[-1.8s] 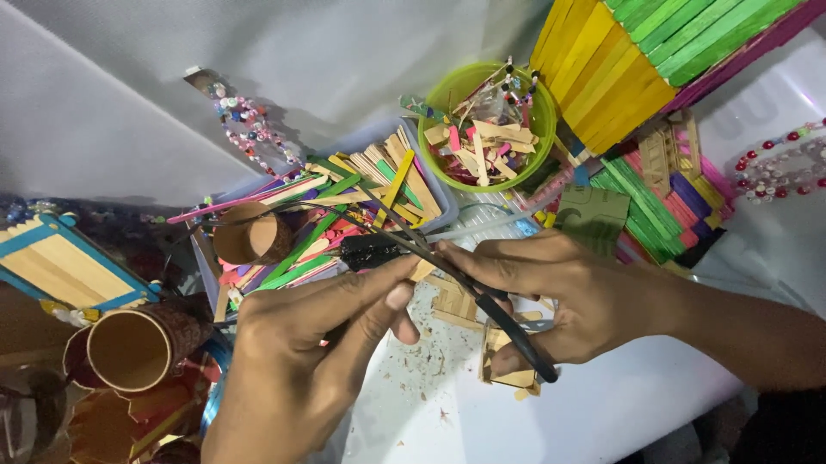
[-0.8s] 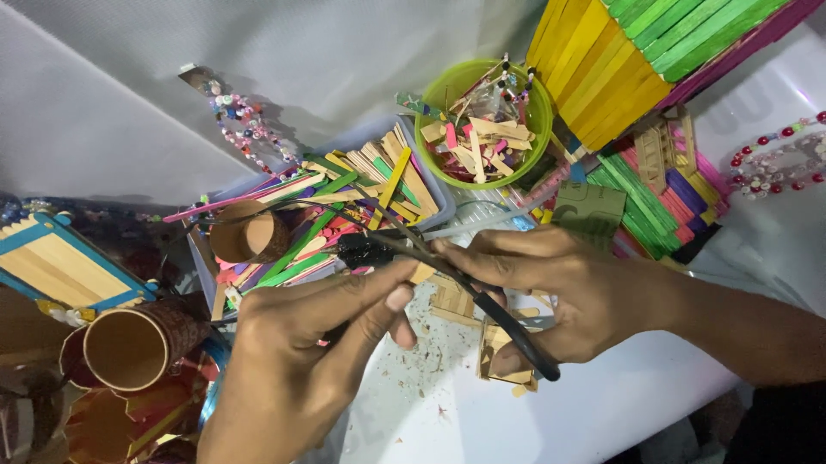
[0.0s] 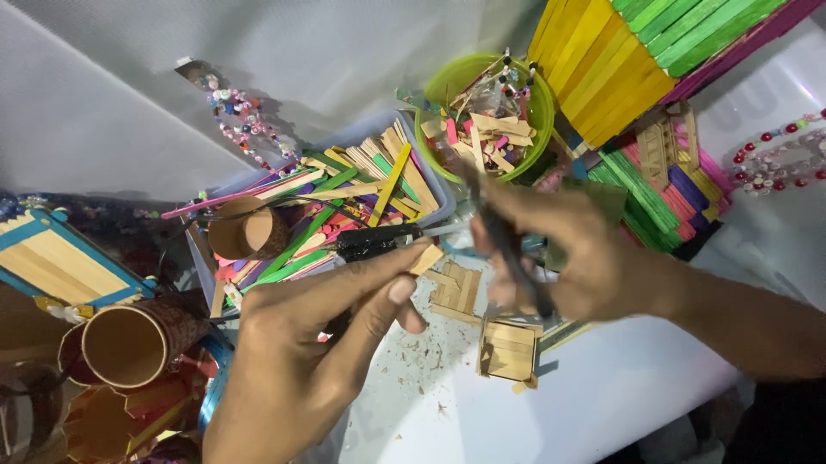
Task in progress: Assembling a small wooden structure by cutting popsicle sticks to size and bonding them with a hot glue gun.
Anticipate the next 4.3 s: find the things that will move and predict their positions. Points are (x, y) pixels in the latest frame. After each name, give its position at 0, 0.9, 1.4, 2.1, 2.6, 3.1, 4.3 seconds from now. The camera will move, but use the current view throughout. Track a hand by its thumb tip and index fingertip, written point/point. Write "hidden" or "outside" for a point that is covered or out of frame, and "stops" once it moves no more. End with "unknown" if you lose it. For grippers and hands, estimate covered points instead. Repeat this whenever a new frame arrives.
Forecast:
black scissors with red-lined handles: (497, 235) (589, 257) (562, 207) stops
plain wooden popsicle stick: (423, 263) (427, 319) (466, 334) (475, 340) (459, 357) (451, 358) (459, 325)
black sandpaper with green backing: (596, 204) (596, 204) (596, 204) (603, 235) (491, 311) (420, 332) (415, 328)
small popsicle-stick house frame: (508, 351) (508, 351) (508, 351) (508, 351) (508, 351) (530, 290) (530, 255)
left hand: (406, 292)/(426, 246) (434, 294)/(435, 247) (467, 311)/(462, 294) (484, 318)/(481, 294) (463, 331)/(463, 324) (445, 334)/(437, 332) (421, 343)/(418, 317)
right hand: (489, 291)/(474, 173) (614, 278)/(615, 268) (584, 245)/(575, 220) (642, 202)/(645, 193) (507, 300)/(481, 264) (532, 331)/(517, 275) (445, 336)/(440, 324)

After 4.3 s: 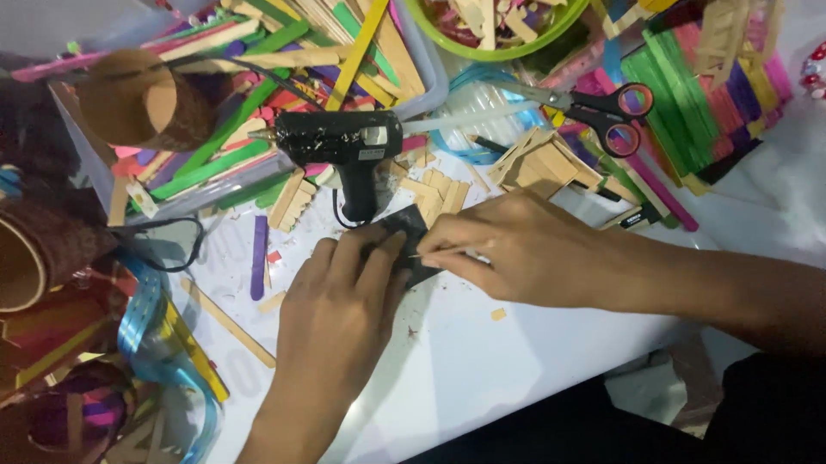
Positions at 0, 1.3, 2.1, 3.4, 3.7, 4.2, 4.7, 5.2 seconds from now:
plain wooden popsicle stick: (449, 251) (424, 278) (431, 267) hidden (679, 18) (637, 112) hidden hidden
black sandpaper with green backing: (394, 251) (401, 284) (402, 281) (382, 274) stops
small popsicle-stick house frame: (542, 168) (542, 168) (542, 168) (546, 159) (535, 203) (481, 248) (465, 255) (483, 216)
left hand: (401, 269)/(398, 238) (420, 287)/(405, 257) (419, 287)/(405, 256) (562, 221)/(543, 202) (509, 220)/(505, 219) (416, 232)/(438, 244) (460, 238)/(485, 196) (492, 264)/(434, 141)
right hand: (431, 263)/(426, 249) (413, 254)/(444, 270) (430, 257)/(446, 271) (672, 79)/(684, 90) (673, 71)/(677, 66) (719, 179)/(731, 176) (513, 276)/(501, 244) (606, 227)/(549, 208)

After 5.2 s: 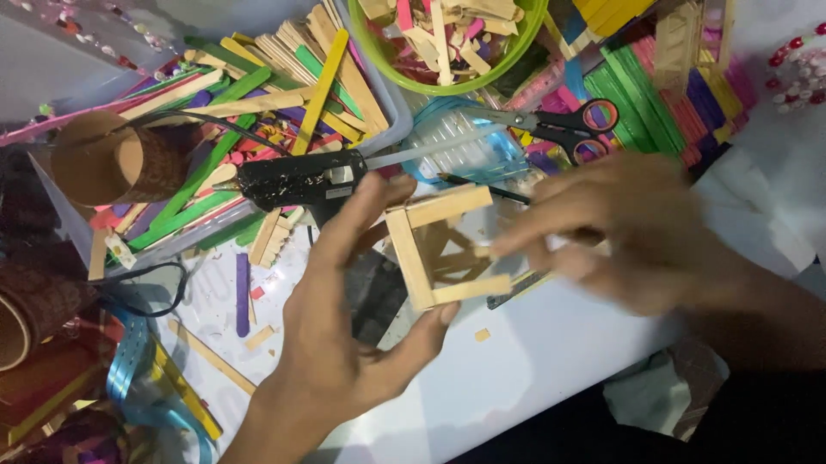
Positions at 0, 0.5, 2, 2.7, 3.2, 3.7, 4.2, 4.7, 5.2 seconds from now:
plain wooden popsicle stick: hidden hidden (459, 267) (467, 281) (468, 277) (479, 240) (484, 231) (484, 238) (486, 238)
small popsicle-stick house frame: (445, 247) (478, 276) (449, 248) (417, 248) (427, 243) (438, 199) (443, 189) stops
left hand: (446, 303)/(377, 191) (432, 309)/(459, 227) (432, 281)/(435, 224) (380, 294)/(390, 229) (388, 299)/(398, 234) (423, 254)/(393, 167) (428, 240)/(413, 171) (422, 244)/(410, 177) (428, 242)/(415, 182)
right hand: (554, 260)/(503, 240) (528, 244)/(525, 241) (478, 272)/(458, 273) (495, 290)/(497, 266) (498, 278)/(465, 241) (496, 238)/(480, 221) (505, 232)/(494, 201) (507, 241)/(492, 203) (509, 243)/(501, 201)

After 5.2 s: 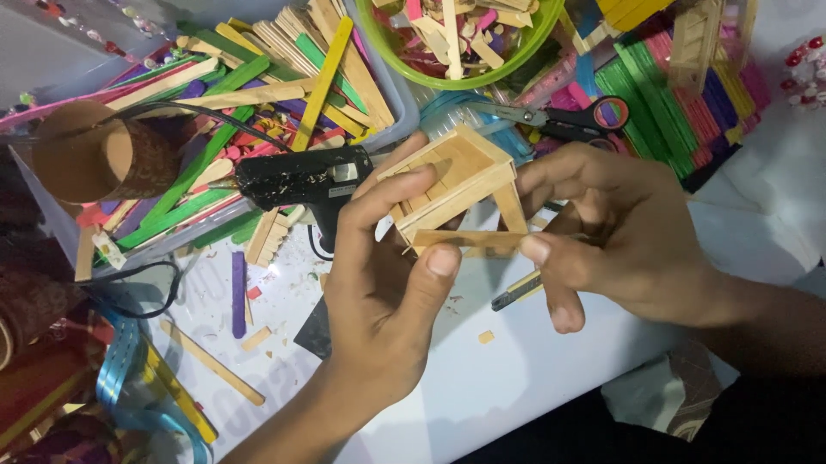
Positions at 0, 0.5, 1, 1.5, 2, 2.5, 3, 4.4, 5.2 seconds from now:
small popsicle-stick house frame: (456, 191) (440, 188) (437, 187) (438, 189) (452, 195) (453, 195) (455, 193) (455, 191) (447, 187)
left hand: (442, 246)/(427, 182) (416, 240)/(406, 180) (417, 241)/(403, 183) (419, 243)/(408, 187) (432, 252)/(433, 185) (431, 250)/(430, 196) (438, 253)/(430, 176) (434, 251)/(432, 188) (429, 246)/(424, 184)
right hand: (521, 246)/(512, 201) (528, 243)/(518, 204) (530, 241)/(525, 230) (525, 247)/(522, 228) (512, 256)/(537, 240) (510, 260)/(538, 242) (512, 258)/(543, 239) (513, 257)/(541, 237) (502, 243)/(498, 231)

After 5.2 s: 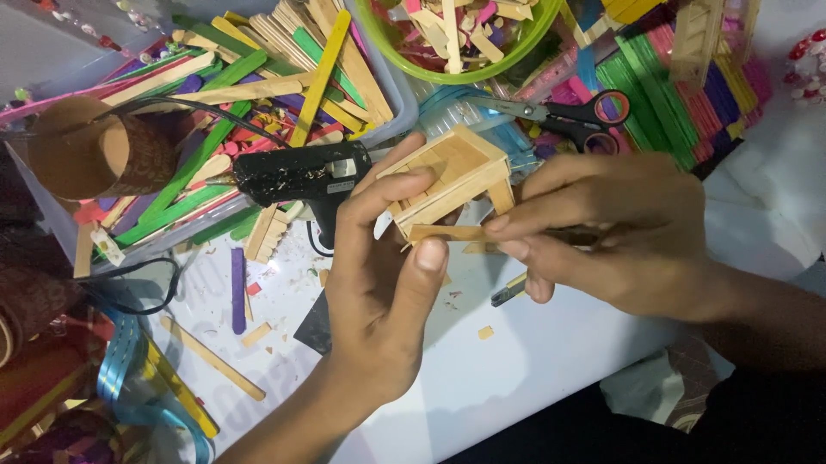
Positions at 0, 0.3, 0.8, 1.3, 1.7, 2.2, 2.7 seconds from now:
plain wooden popsicle stick: (493, 233) (497, 234) (498, 235) (489, 238) (486, 239) (467, 249) (501, 265)
small popsicle-stick house frame: (447, 184) (449, 184) (451, 185) (444, 187) (438, 186) (393, 188) (452, 200)
left hand: (429, 244)/(424, 181) (432, 242)/(426, 182) (434, 242)/(423, 183) (429, 240)/(414, 182) (419, 239)/(406, 182) (376, 258)/(353, 188) (429, 263)/(418, 198)
right hand: (502, 241)/(498, 229) (502, 241)/(501, 230) (506, 244)/(502, 231) (527, 240)/(505, 229) (535, 239)/(522, 203) (613, 116)/(590, 113) (517, 185)/(502, 172)

